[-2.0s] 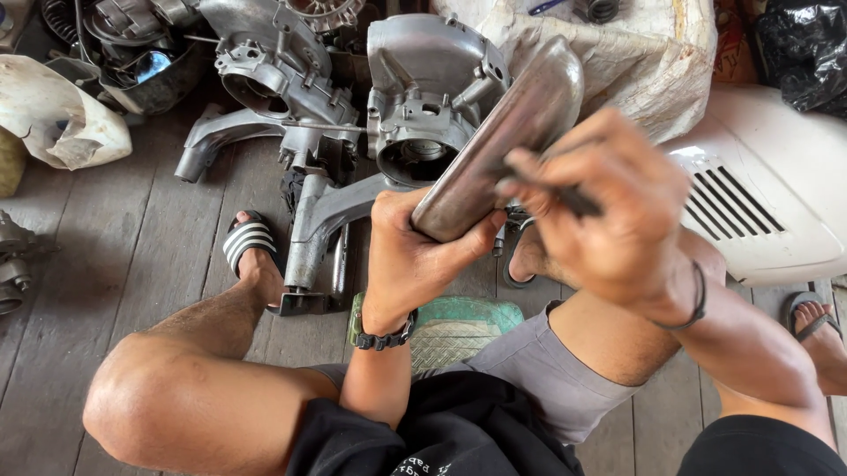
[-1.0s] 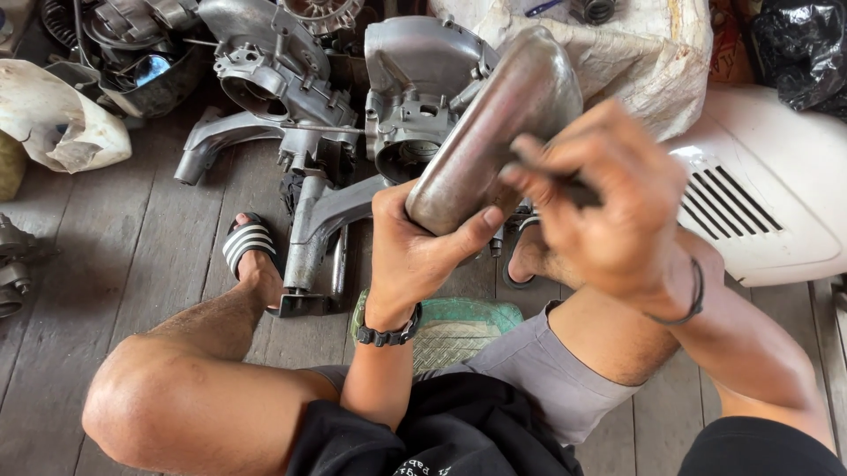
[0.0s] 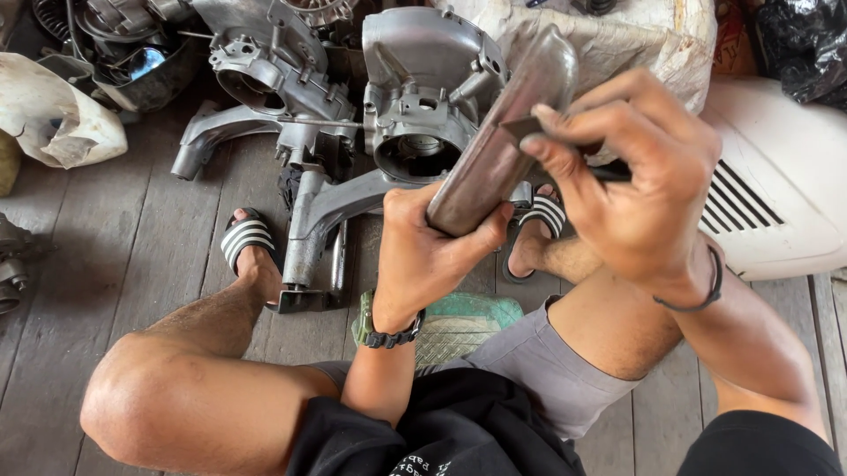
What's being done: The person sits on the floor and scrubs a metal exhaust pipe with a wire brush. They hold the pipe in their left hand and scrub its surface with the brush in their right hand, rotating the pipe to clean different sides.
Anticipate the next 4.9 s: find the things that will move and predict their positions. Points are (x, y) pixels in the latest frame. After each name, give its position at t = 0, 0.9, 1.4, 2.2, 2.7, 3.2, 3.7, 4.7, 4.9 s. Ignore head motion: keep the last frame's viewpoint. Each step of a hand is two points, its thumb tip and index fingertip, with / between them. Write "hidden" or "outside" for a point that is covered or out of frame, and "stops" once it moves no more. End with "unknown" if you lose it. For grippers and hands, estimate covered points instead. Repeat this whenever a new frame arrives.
curved metal exhaust cover: (503, 132) (519, 141) (518, 141) (515, 136) (502, 129) (503, 131) (503, 133) (479, 96) (474, 85)
flat dark metal scraping tool: (576, 152) (583, 148) (585, 147) (583, 160) (569, 181) (572, 182) (587, 168) (540, 125) (546, 62)
left hand: (505, 208)/(458, 234) (510, 214)/(449, 236) (511, 215)/(456, 240) (508, 206)/(462, 235) (497, 200)/(453, 236) (499, 204)/(448, 235) (500, 206)/(451, 236) (489, 172)/(446, 202) (492, 153)/(433, 190)
right hand: (519, 131)/(547, 124) (537, 136)/(558, 138) (537, 131)/(564, 130) (531, 139)/(556, 139) (518, 161)/(539, 162) (521, 172)/(546, 171) (535, 154)/(558, 155) (492, 124)/(512, 110) (516, 81)/(519, 41)

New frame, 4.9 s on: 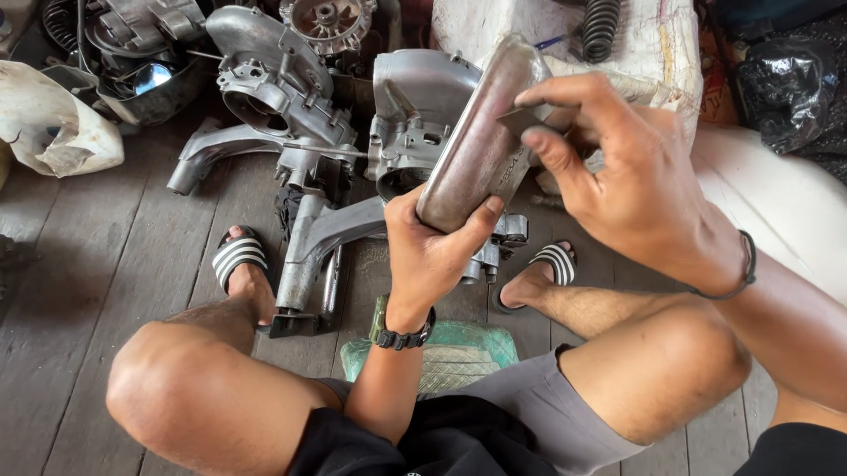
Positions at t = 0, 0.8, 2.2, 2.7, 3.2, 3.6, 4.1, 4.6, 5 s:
curved metal exhaust cover: (483, 135) (523, 141) (514, 137) (518, 141) (526, 143) (534, 156) (523, 162) stops
flat dark metal scraping tool: (553, 122) (573, 201) (553, 200) (575, 180) (603, 156) (566, 193) (576, 165) (580, 161) (560, 187)
left hand: (497, 199)/(438, 231) (519, 220)/(490, 232) (503, 215)/(459, 233) (517, 209)/(480, 237) (521, 209)/(472, 227) (467, 171)/(455, 221) (451, 169)/(463, 224) (449, 171)/(445, 225) (448, 171)/(450, 224)
right hand: (524, 136)/(529, 100) (550, 207)/(533, 188) (529, 261)/(529, 195) (528, 274)/(554, 174) (588, 149)/(591, 142) (544, 189)/(569, 197) (560, 174)/(583, 180) (560, 157)/(589, 175) (536, 187)/(568, 184)

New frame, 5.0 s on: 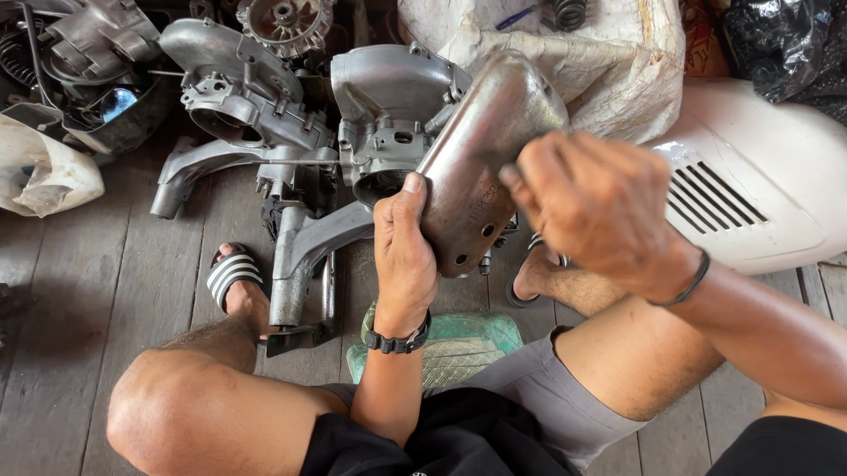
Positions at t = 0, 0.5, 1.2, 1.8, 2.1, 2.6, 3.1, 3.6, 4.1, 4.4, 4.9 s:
flat dark metal scraping tool: (529, 182) (520, 187) (518, 171) (519, 169) (512, 183) (508, 183) (542, 150) (578, 108) (566, 120) (555, 138) (549, 147)
left hand: (412, 179)/(422, 232) (415, 180)/(416, 233) (422, 183)/(419, 235) (420, 186)/(420, 240) (414, 184)/(412, 238) (410, 183)/(411, 237) (465, 197)/(443, 232) (511, 223)/(450, 243) (508, 223)/(453, 251) stops
right hand: (502, 187)/(539, 177) (490, 190)/(528, 189) (500, 168)/(536, 184) (501, 168)/(534, 182) (492, 180)/(520, 193) (489, 183)/(526, 203) (522, 148)/(540, 136) (547, 104)/(560, 99) (537, 113)/(553, 115) (528, 134)/(540, 126) (523, 140)/(533, 135)

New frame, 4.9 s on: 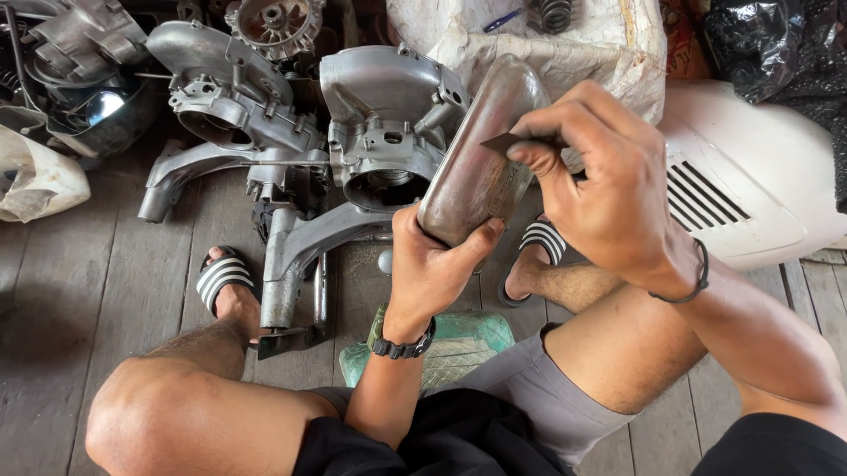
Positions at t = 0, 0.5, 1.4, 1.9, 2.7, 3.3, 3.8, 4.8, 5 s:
curved metal exhaust cover: (483, 152) (484, 154) (477, 153) (477, 154) (471, 150) (469, 150) (460, 146) (472, 154) (473, 153)
flat dark metal scraping tool: (535, 144) (542, 133) (537, 133) (550, 121) (530, 141) (529, 141) (537, 163) (549, 175) (550, 172)
left hand: (498, 222)/(443, 247) (498, 222)/(450, 248) (495, 221)/(449, 251) (493, 224)/(455, 246) (486, 218)/(450, 243) (485, 215)/(454, 242) (472, 217)/(446, 235) (482, 232)/(456, 246) (483, 232)/(451, 250)
right hand: (510, 138)/(519, 132) (514, 130)/(530, 123) (509, 134)/(524, 126) (522, 121)/(537, 118) (503, 146)/(516, 137) (498, 148)/(518, 137) (523, 155)/(517, 139) (522, 171)/(528, 159) (519, 174)/(528, 156)

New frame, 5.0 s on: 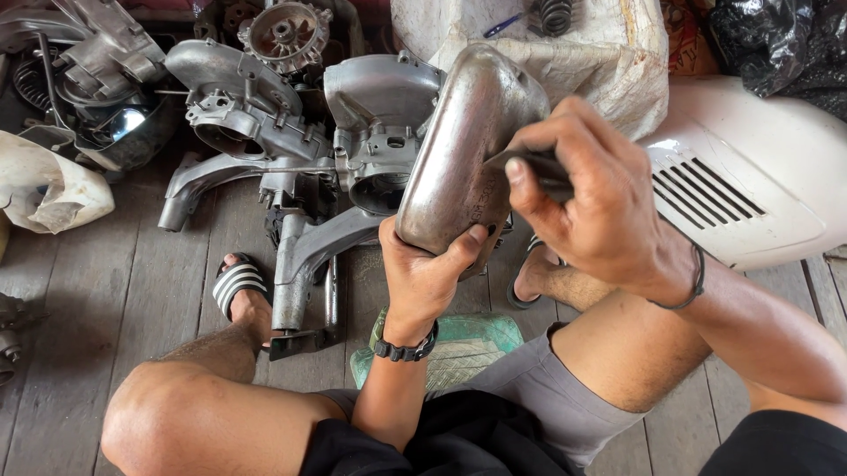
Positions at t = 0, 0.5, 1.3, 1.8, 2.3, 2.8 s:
curved metal exhaust cover: (468, 152) (469, 152) (469, 152) (461, 153) (446, 145) (445, 141)
flat dark metal scraping tool: (539, 167) (539, 166) (538, 169) (507, 210) (495, 203) (493, 201)
left hand: (480, 228)/(450, 246) (480, 226)/(452, 245) (479, 226)/(463, 227) (404, 213)/(441, 200) (472, 220)/(435, 246) (462, 202)/(433, 236)
right hand: (509, 169)/(518, 152) (513, 162)/(519, 150) (513, 170)/(517, 151) (506, 302)/(468, 199) (497, 311)/(450, 198) (480, 280)/(445, 192)

